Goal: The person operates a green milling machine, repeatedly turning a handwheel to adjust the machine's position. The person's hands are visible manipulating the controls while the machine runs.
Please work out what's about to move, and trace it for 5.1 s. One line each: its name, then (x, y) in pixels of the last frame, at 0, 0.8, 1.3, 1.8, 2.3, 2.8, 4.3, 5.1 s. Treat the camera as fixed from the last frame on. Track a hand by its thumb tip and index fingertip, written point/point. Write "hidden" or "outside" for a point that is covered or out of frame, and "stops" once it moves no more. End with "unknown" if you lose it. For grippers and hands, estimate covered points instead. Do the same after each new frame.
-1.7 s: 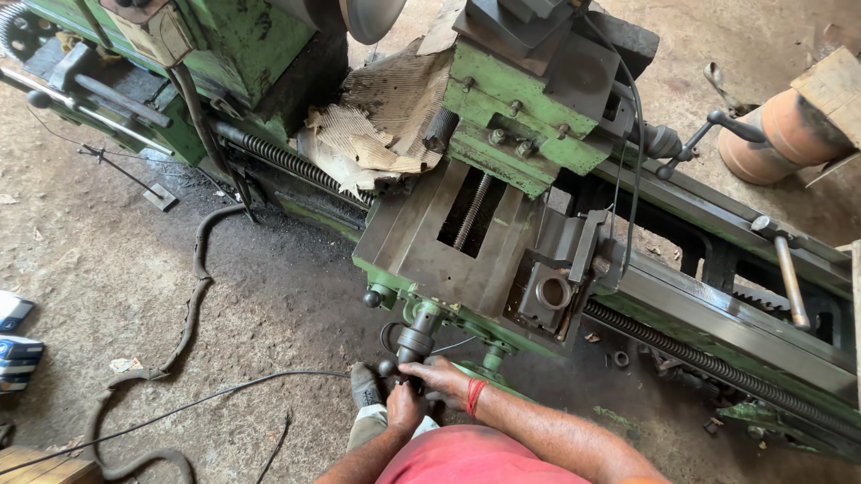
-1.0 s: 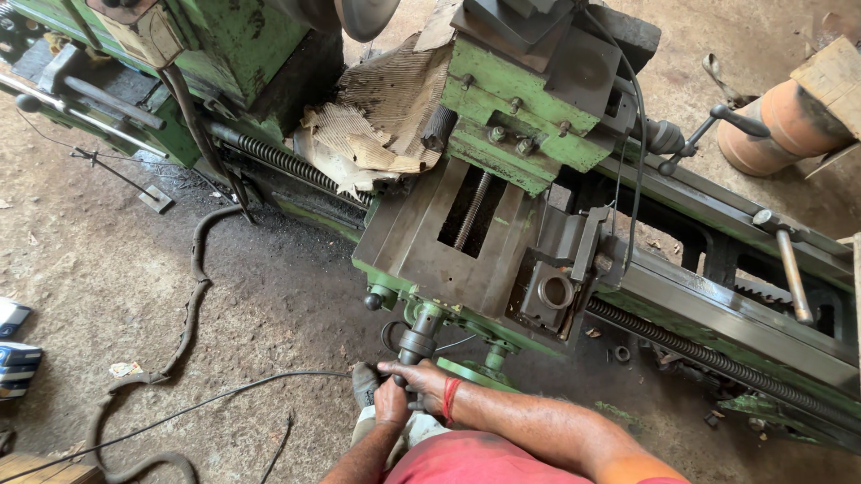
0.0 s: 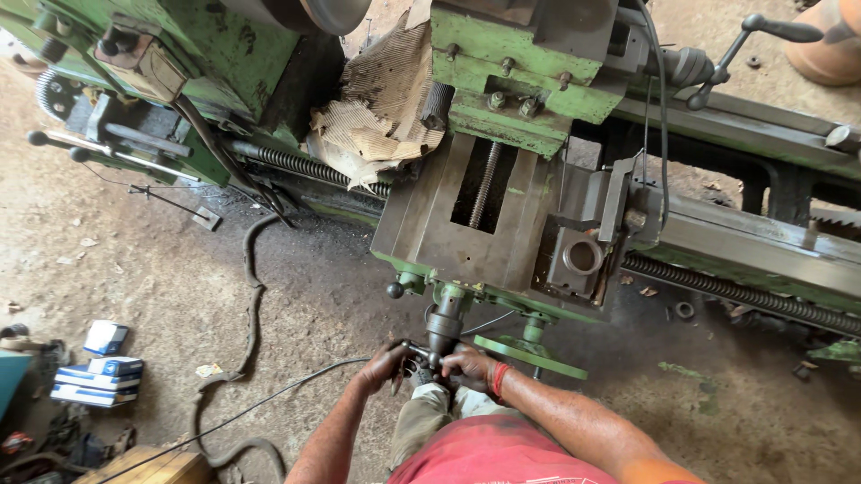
left hand: (413, 348)/(418, 348) (428, 354)/(415, 362) (426, 345)/(430, 371) (449, 354)/(451, 372) (471, 361)/(471, 381) (476, 366)/(475, 377) (439, 358)/(430, 353) (411, 354)/(414, 356)
right hand: (443, 370)/(434, 364) (438, 356)/(438, 357) (422, 351)/(424, 358) (431, 354)/(425, 348) (451, 344)/(442, 357) (443, 348)/(446, 361) (411, 357)/(419, 359) (440, 368)/(449, 365)

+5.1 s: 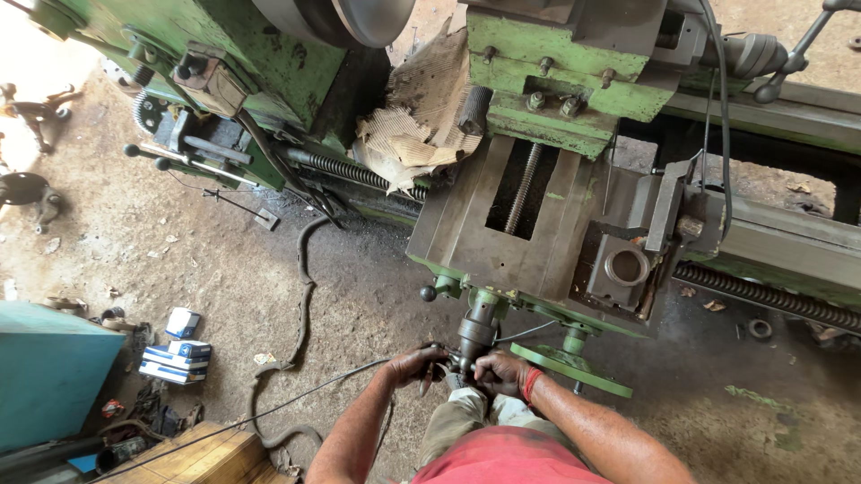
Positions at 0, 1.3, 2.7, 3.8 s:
left hand: (445, 355)/(448, 357) (458, 357)/(447, 365) (498, 366)/(503, 370) (499, 373)/(490, 370)
right hand: (474, 371)/(483, 369) (450, 345)/(459, 358) (486, 354)/(479, 363) (464, 351)/(474, 364)

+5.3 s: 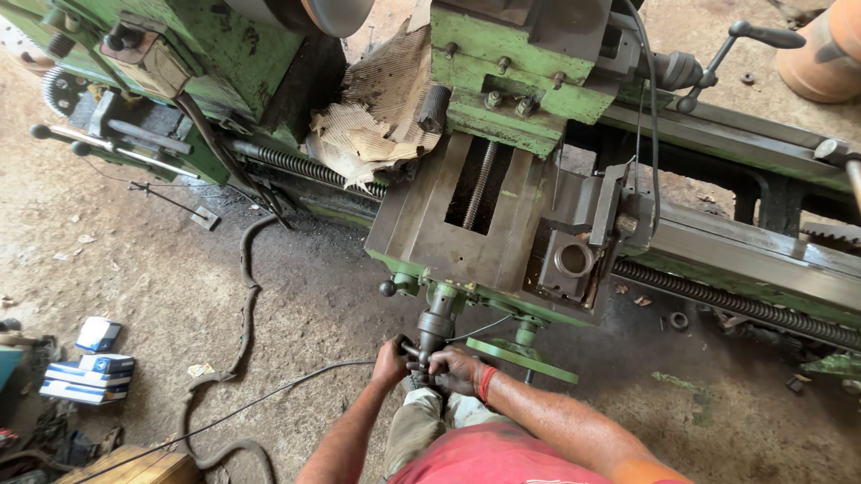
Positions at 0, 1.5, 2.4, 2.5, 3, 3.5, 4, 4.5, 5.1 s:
left hand: (416, 355)/(413, 347) (425, 345)/(432, 358) (451, 353)/(452, 362) (453, 353)/(457, 368) (471, 349)/(464, 366) (409, 356)/(406, 365) (471, 379)/(470, 389) (459, 385)/(434, 373) (419, 377)/(425, 366)
right hand: (432, 367)/(418, 362) (446, 351)/(442, 353) (457, 351)/(452, 354) (458, 351)/(453, 356) (464, 349)/(458, 356) (475, 351)/(468, 352) (482, 359)/(473, 358) (491, 356)/(495, 338) (485, 354)/(496, 343)

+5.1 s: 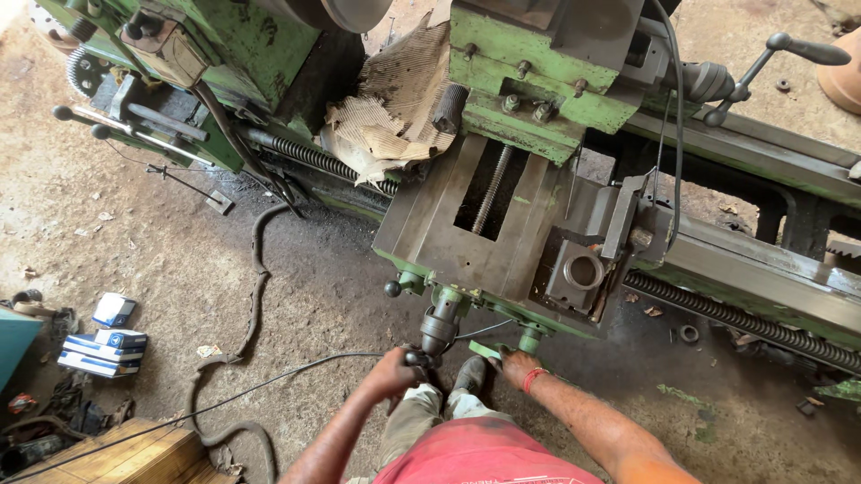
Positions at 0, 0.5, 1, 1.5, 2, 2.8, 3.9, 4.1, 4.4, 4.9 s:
left hand: (417, 375)/(424, 364) (397, 358)/(407, 349) (409, 351)/(410, 349) (433, 359)/(405, 329) (448, 349)/(444, 355) (468, 360)/(458, 374) (475, 385)/(467, 392) (449, 389)/(424, 359) (424, 379)/(425, 362) (398, 362)/(414, 357)

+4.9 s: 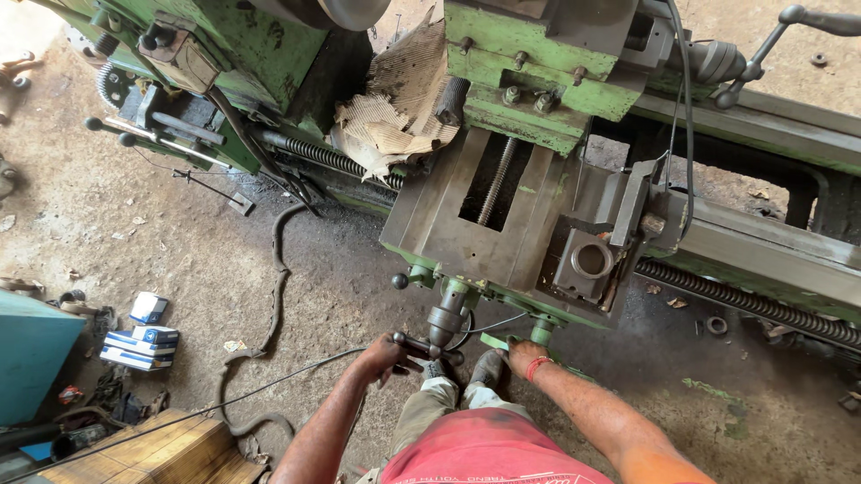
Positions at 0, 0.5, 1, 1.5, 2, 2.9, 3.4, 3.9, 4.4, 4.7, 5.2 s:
left hand: (405, 356)/(420, 350) (414, 341)/(407, 326) (419, 342)/(412, 335) (433, 347)/(426, 328) (455, 347)/(452, 350) (481, 379)/(470, 392) (434, 376)/(429, 358) (413, 364)/(426, 359) (405, 364)/(424, 355) (411, 363)/(420, 358) (419, 350)/(421, 344)
right hand: (497, 350)/(511, 338) (495, 350)/(511, 341) (494, 349)/(510, 342) (493, 349)/(509, 342) (493, 350)/(508, 339) (489, 349)/(504, 336) (488, 350)/(503, 338) (490, 352)/(503, 340) (489, 353)/(505, 340) (507, 357)/(508, 336) (515, 364)/(516, 354)

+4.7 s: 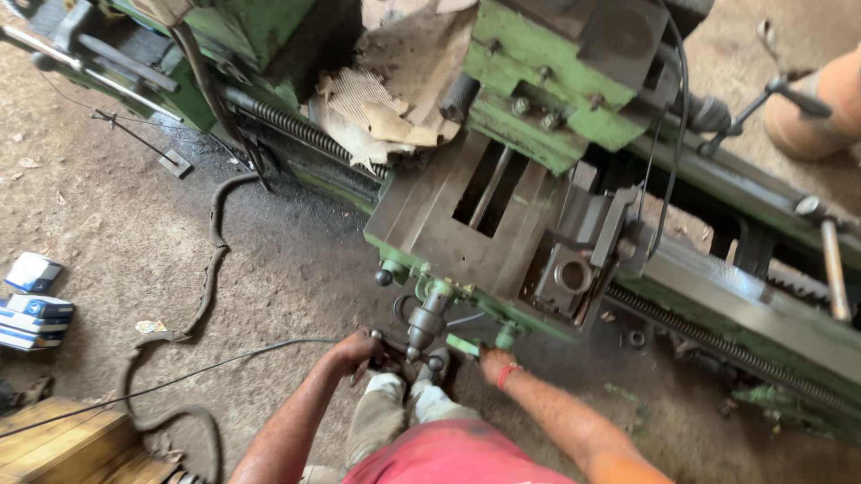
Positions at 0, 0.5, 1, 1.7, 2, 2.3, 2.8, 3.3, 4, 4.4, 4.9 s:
left hand: (382, 356)/(390, 351) (389, 343)/(391, 336) (404, 361)/(396, 344) (440, 355)/(432, 366) (448, 359)/(436, 366) (458, 361)/(441, 371) (454, 374)/(443, 380) (416, 375)/(398, 346) (382, 353)/(399, 342) (373, 351)/(387, 344) (378, 339)/(392, 337)
right hand: (475, 356)/(477, 335) (477, 362)/(477, 352) (464, 361)/(475, 356) (457, 349)/(471, 346) stops

